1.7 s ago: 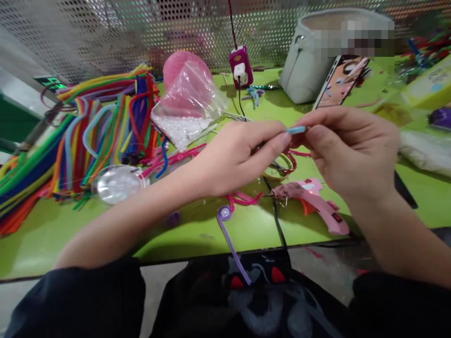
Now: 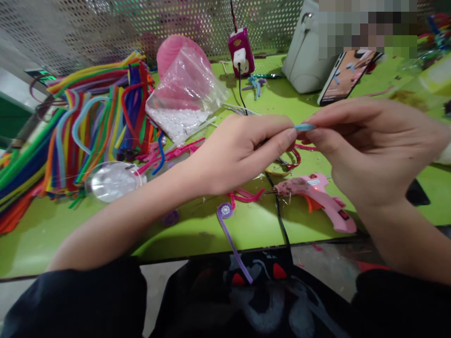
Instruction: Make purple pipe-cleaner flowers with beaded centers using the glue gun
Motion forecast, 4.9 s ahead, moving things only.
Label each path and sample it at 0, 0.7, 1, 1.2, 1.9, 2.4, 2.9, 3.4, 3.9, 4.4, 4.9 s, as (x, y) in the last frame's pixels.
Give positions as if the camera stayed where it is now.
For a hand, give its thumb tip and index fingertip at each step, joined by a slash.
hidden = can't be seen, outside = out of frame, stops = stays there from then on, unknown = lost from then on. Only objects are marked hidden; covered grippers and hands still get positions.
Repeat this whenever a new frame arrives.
light blue pipe cleaner: (302, 128) (293, 141) (293, 140) (283, 144) (248, 157) (217, 176) (216, 191) (215, 194) (214, 196) (210, 193) (215, 196)
small silver bead: hidden hidden hidden hidden hidden hidden (256, 161) (256, 168) (249, 175) hidden hidden
left hand: (299, 133)/(277, 163) (293, 145)/(278, 169) (293, 146)/(282, 166) (294, 141)/(280, 157) (230, 161)/(233, 167) (228, 170)/(235, 169) (238, 182)/(246, 187) (238, 182)/(246, 190) (235, 183)/(240, 193) (246, 186)/(246, 191) (239, 198)/(243, 201)
right hand: (302, 127)/(308, 121) (295, 144)/(290, 130) (295, 144)/(293, 140) (292, 150)/(297, 147) (298, 125)/(293, 122) (291, 130)/(289, 132) (249, 165)/(249, 163) (249, 170)/(249, 171) (251, 174)/(251, 179) (250, 185)/(244, 192) (254, 200)/(255, 209)

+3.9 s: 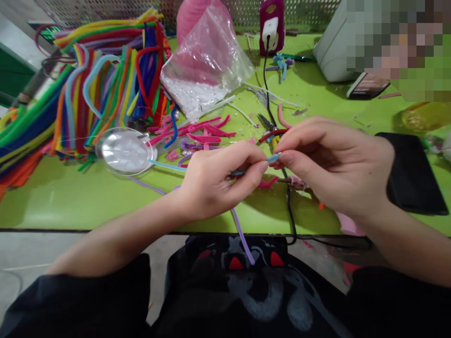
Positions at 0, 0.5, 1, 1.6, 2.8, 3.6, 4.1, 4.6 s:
light blue pipe cleaner: (237, 173) (232, 170) (233, 175) (231, 151) (226, 160) (229, 160) (233, 165) (234, 166)
left hand: (256, 164)/(260, 175) (268, 168)/(266, 174) (256, 181)/(260, 184) (248, 152)/(249, 162) (254, 150)/(242, 173) (255, 151)/(248, 173) (262, 158)/(260, 173) (260, 158)/(259, 174)
right hand: (278, 155)/(279, 159) (274, 168)/(268, 174) (274, 185)/(273, 193) (314, 125)/(310, 121) (313, 123)/(310, 121) (287, 120)/(284, 123) (270, 146)/(270, 149) (271, 151)/(269, 155)

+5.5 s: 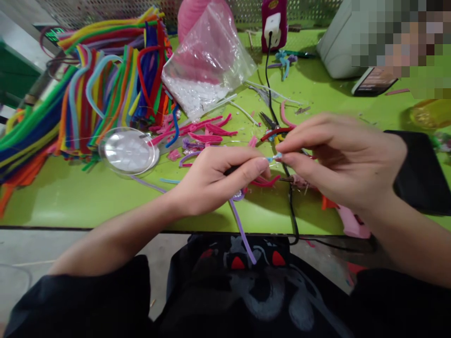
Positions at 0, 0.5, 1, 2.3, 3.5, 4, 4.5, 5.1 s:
light blue pipe cleaner: (269, 161) (270, 164) (229, 168) (232, 169) (232, 173) stops
left hand: (274, 164)/(265, 186) (268, 163)/(256, 181) (255, 157)/(257, 163) (272, 162)/(264, 166) (272, 167)/(264, 175) (270, 167)/(264, 176) (269, 165)/(265, 177) (276, 163)/(267, 173)
right hand: (279, 157)/(275, 160) (282, 162)/(288, 171) (339, 123)/(336, 121) (275, 149)/(270, 150) (273, 158)/(274, 155) (274, 158)/(279, 153) (273, 162)/(281, 146) (278, 157)/(288, 147)

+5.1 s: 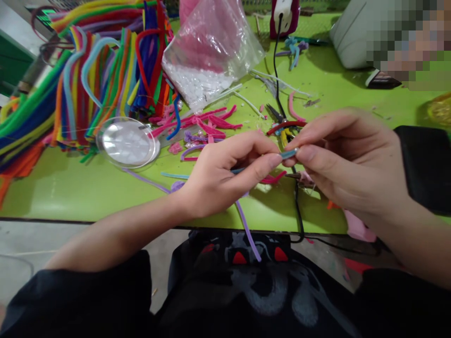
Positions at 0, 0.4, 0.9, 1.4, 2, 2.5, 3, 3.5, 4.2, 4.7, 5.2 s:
light blue pipe cleaner: (238, 171) (288, 158) (287, 162) (170, 180) (271, 148) (270, 150) (239, 160) (240, 168) stops
small silver bead: (297, 149) (297, 151) (293, 158) hidden hidden hidden hidden hidden hidden hidden hidden
left hand: (289, 158)/(277, 169) (287, 165)/(278, 167) (289, 170)/(274, 172) (293, 171)/(280, 165) (263, 152)/(258, 158) (262, 154)/(265, 154) (268, 156)/(268, 156) (306, 177)/(278, 168) (298, 170)/(277, 170) (307, 172)/(274, 171) (311, 170)/(273, 169)
right hand: (291, 151)/(306, 139) (288, 154)/(307, 141) (284, 163)/(297, 147) (289, 162)/(282, 168) (344, 100)/(342, 98) (343, 120)/(350, 119) (335, 117)/(338, 116) (299, 142)/(292, 144) (292, 149)/(290, 148) (296, 149)/(295, 148) (294, 151)/(294, 148)

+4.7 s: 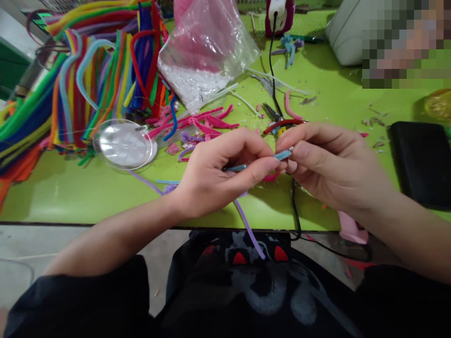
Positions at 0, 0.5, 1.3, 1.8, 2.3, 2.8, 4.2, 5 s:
left hand: (301, 170)/(269, 170) (304, 168)/(269, 168) (302, 169)/(271, 171) (295, 173)/(271, 172) (295, 171)/(277, 173) (260, 164)/(256, 171) (290, 164)/(267, 162) (289, 163)/(266, 163)
right hand: (289, 147)/(288, 146) (287, 149)/(288, 147) (286, 146)/(290, 147) (273, 160)/(283, 161) (287, 162)/(285, 166) (297, 148)/(304, 153) (282, 150)/(285, 148) (286, 148)/(283, 146)

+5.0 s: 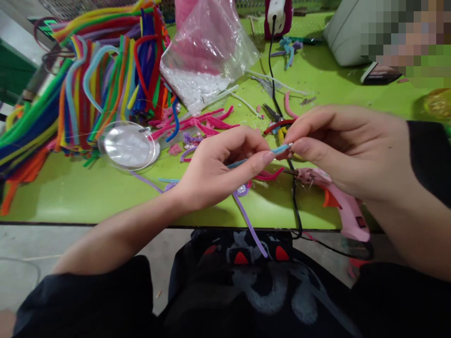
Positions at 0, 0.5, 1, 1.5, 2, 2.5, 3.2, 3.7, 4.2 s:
light blue pipe cleaner: (235, 164) (236, 165) (235, 165) (236, 165) (267, 160) (263, 150) (267, 152) (235, 162) (236, 167)
left hand: (288, 161)/(267, 162) (292, 164)/(266, 163) (277, 155)/(265, 163) (282, 157)/(270, 163) (270, 160)/(263, 169) (259, 151)/(259, 152) (263, 154)/(261, 158) (268, 157)/(265, 160) (271, 161)/(265, 167)
right hand: (286, 147)/(283, 145) (285, 150)/(284, 145) (288, 147)/(288, 148) (275, 157)/(272, 161) (277, 156)/(275, 163) (382, 107)/(379, 102) (357, 130)/(374, 125) (448, 129)/(414, 134) unknown

